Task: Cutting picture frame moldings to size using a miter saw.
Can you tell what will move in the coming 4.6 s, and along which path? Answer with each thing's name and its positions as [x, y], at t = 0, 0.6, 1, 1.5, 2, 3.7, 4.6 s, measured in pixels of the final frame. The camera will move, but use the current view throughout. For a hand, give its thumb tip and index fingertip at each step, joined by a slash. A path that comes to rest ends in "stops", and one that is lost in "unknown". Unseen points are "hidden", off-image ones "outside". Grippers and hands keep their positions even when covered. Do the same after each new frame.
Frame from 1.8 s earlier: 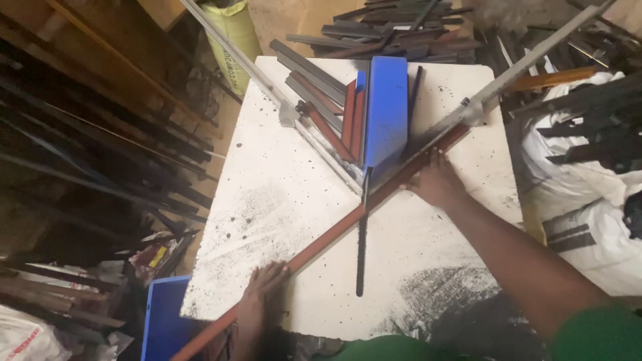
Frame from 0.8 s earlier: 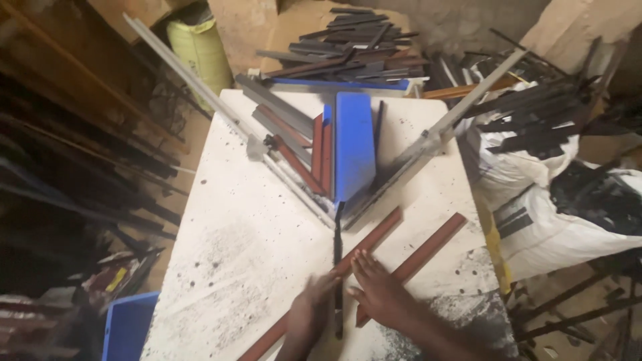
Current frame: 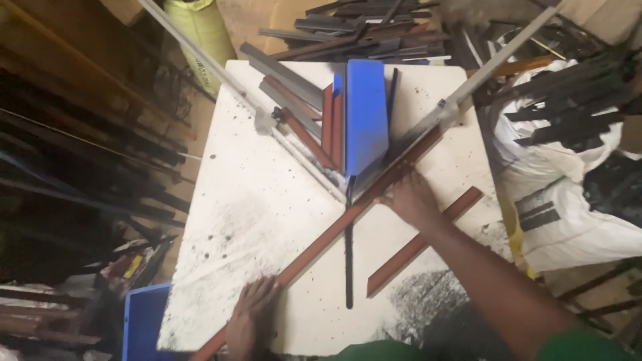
red-brown frame molding strip: [319, 245] [311, 245] [309, 281] [343, 229] [314, 254] [334, 231] [302, 258]
left hand: [272, 323]/[278, 279] [269, 299]/[283, 268] [293, 297]/[311, 277] [292, 311]/[287, 281] [267, 318]/[275, 289] [261, 310]/[255, 294] [258, 310]/[264, 290]
right hand: [375, 202]/[394, 184] [380, 196]/[399, 175] [392, 261]/[402, 234] [385, 200]/[396, 180] [377, 205]/[392, 188] [380, 199]/[398, 169] [376, 203]/[401, 174]

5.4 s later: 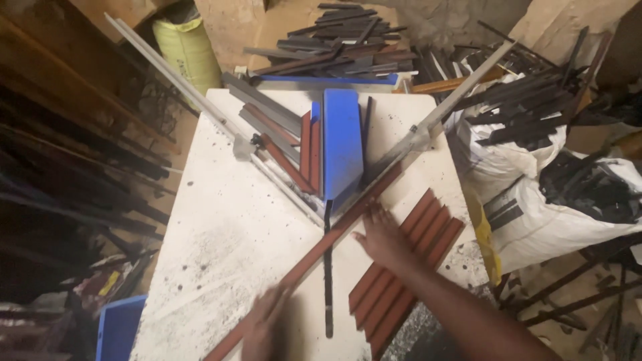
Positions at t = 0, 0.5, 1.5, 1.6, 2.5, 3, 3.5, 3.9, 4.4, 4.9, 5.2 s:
red-brown frame molding strip: [306, 264] [299, 266] [271, 305] [285, 292] [288, 279] [279, 286] [296, 292] [310, 260] [299, 269] [300, 266] [256, 317]
left hand: [276, 319]/[283, 292] [242, 348]/[248, 317] [265, 318]/[272, 303] [289, 299]/[293, 284] [250, 347]/[254, 308] [230, 331]/[253, 310] [309, 288]/[313, 279] [274, 308]/[282, 292] [256, 324]/[262, 305] [239, 321]/[263, 306] [260, 323]/[268, 307]
right hand: [353, 233]/[369, 204] [356, 220]/[381, 183] [369, 261]/[377, 233] [347, 276]/[355, 244] [360, 217]/[387, 182] [359, 216]/[385, 180] [365, 267]/[372, 239] [368, 216]/[373, 209] [365, 214]/[388, 191] [363, 212]/[386, 183] [370, 244]/[379, 211]

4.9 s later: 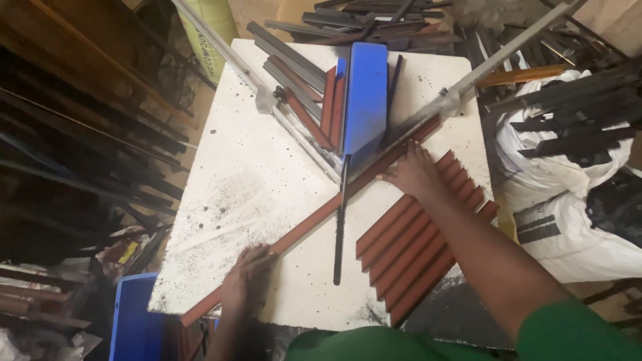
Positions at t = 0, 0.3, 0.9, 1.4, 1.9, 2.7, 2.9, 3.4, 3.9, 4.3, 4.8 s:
red-brown frame molding strip: [311, 222] [264, 255] [365, 176] [377, 158] [378, 172] [388, 207] [378, 184] [291, 176] [299, 155] [305, 127] [300, 121]
white sliding saw table: [338, 186] [339, 186] [339, 190] [341, 185] [338, 187] [340, 192] [340, 192] [340, 192] [343, 184] [344, 164] [343, 164]
left hand: [250, 264]/[273, 254] [270, 268]/[278, 255] [278, 233]/[279, 225] [239, 261]/[236, 245] [235, 255]/[234, 244] [338, 236]/[342, 226] [320, 250]/[326, 244] [323, 184]/[309, 166] [323, 182]/[308, 148] [331, 164]/[310, 126] [329, 162]/[310, 126]
right hand: [378, 177]/[405, 150] [382, 206]/[394, 176] [371, 195]/[388, 173] [376, 183]/[397, 166] [376, 183]/[390, 170] [432, 168]/[430, 161] [438, 172]/[438, 168] [377, 216]/[372, 199] unknown

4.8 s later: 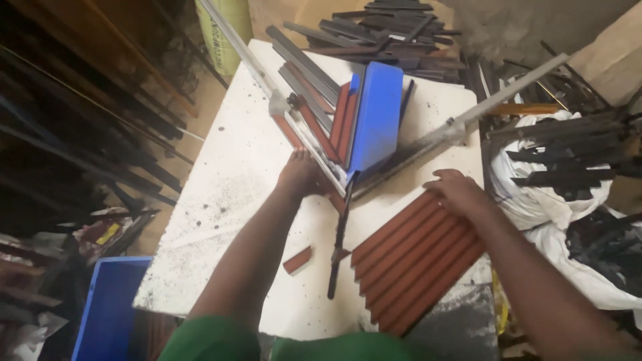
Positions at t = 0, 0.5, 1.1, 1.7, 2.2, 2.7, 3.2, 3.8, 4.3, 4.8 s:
red-brown frame molding strip: [310, 162] [189, 301] [166, 328] stops
mitered red-brown molding piece: [410, 245] [410, 245] [410, 245] [410, 245] [410, 245] [410, 245] [410, 245] [410, 245] [409, 286] [333, 245]
mitered red-brown molding piece: [405, 234] [405, 234] [405, 234] [405, 234] [401, 264] [352, 231] [310, 207] [309, 206] [290, 215] [220, 275]
mitered red-brown molding piece: [400, 225] [364, 219] [315, 197] [309, 193] [283, 201] [230, 247] [222, 257] stops
white sliding saw table: [343, 199] [337, 225] [340, 225] [340, 221] [336, 223] [336, 225] [340, 228] [341, 226] [338, 231] [336, 232]
left hand: [328, 193]/[313, 152] [283, 266]/[265, 243] [317, 201]/[310, 182] [326, 224]/[307, 176] [314, 222]/[296, 192] [275, 263]/[267, 241] [315, 203]/[307, 183] [322, 221]/[304, 175] [321, 225]/[303, 182] [285, 273]/[271, 253]
right hand: [441, 197]/[429, 180] [421, 227]/[421, 217] [440, 266]/[440, 255] [492, 297]/[492, 286] [440, 231]/[431, 218] [416, 233]/[416, 227] [432, 276]/[430, 262] [478, 307]/[476, 289] [453, 242]/[437, 232] [395, 253]/[395, 242]

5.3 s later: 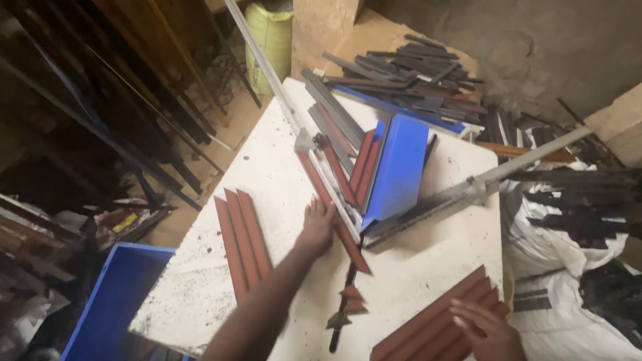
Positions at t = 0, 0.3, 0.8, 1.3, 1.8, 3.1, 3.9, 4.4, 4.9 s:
mitered red-brown molding piece: [436, 324] [436, 324] [436, 324] [436, 324] [436, 324] [424, 338] [330, 240] [332, 215] [328, 207]
mitered red-brown molding piece: [428, 312] [428, 312] [428, 312] [423, 321] [329, 249] [324, 206] [257, 257] stops
mitered red-brown molding piece: [335, 215] [335, 211] [328, 207] [280, 247] [244, 272] stops
left hand: [330, 218]/[328, 199] [339, 239]/[330, 197] [340, 234]/[329, 192] [305, 276]/[302, 259] [334, 267]/[325, 240] [340, 237]/[328, 190] [335, 252]/[323, 227] [332, 233]/[325, 198] [340, 240]/[328, 192]
right hand: [457, 319]/[453, 306] [475, 335]/[472, 325] [473, 326]/[467, 310] [476, 290]/[475, 281] [402, 273]/[401, 260] [476, 307]/[460, 286] [398, 286]/[392, 275] [493, 346]/[492, 331] [493, 342]/[490, 326]

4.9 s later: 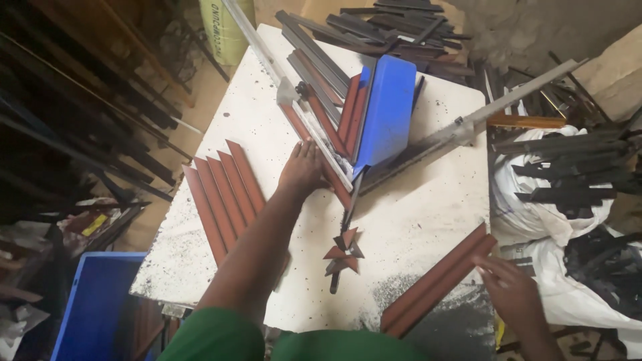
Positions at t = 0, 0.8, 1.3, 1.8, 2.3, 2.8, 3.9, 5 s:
mitered red-brown molding piece: [441, 288] [441, 288] [441, 288] [441, 288] [441, 288] [433, 247] [323, 171] [251, 208]
mitered red-brown molding piece: [433, 276] [422, 256] [331, 187] [326, 166] [319, 168] [275, 203] [268, 205] [268, 205]
mitered red-brown molding piece: [318, 159] [268, 219] stops
left hand: [332, 192]/[316, 144] [281, 234]/[270, 212] [325, 190]/[317, 168] [331, 191]/[314, 145] [327, 190]/[314, 146] [298, 216]/[285, 190] [335, 201]/[315, 153] [279, 216]/[264, 193]
right hand: [482, 270]/[480, 257] [465, 249]/[466, 241] [421, 239]/[416, 229] [498, 287]/[498, 278] [491, 286]/[484, 264] [480, 260]/[475, 242] [484, 279]/[489, 265] [438, 239]/[433, 233]

